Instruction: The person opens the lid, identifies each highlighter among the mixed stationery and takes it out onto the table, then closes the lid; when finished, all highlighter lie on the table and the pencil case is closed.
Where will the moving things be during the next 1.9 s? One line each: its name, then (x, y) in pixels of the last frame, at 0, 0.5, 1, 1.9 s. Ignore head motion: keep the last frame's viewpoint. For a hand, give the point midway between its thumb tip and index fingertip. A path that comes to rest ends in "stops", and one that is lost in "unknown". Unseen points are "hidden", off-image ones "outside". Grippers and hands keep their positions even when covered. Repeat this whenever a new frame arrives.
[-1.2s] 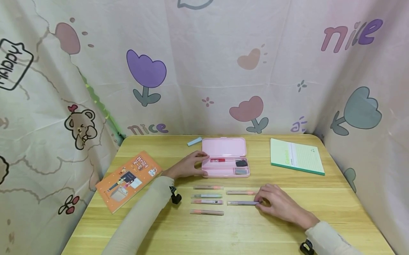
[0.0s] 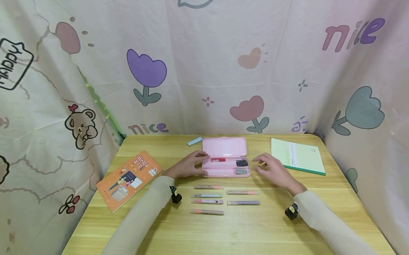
right hand: (251, 166) (243, 157) (241, 155) (244, 152)

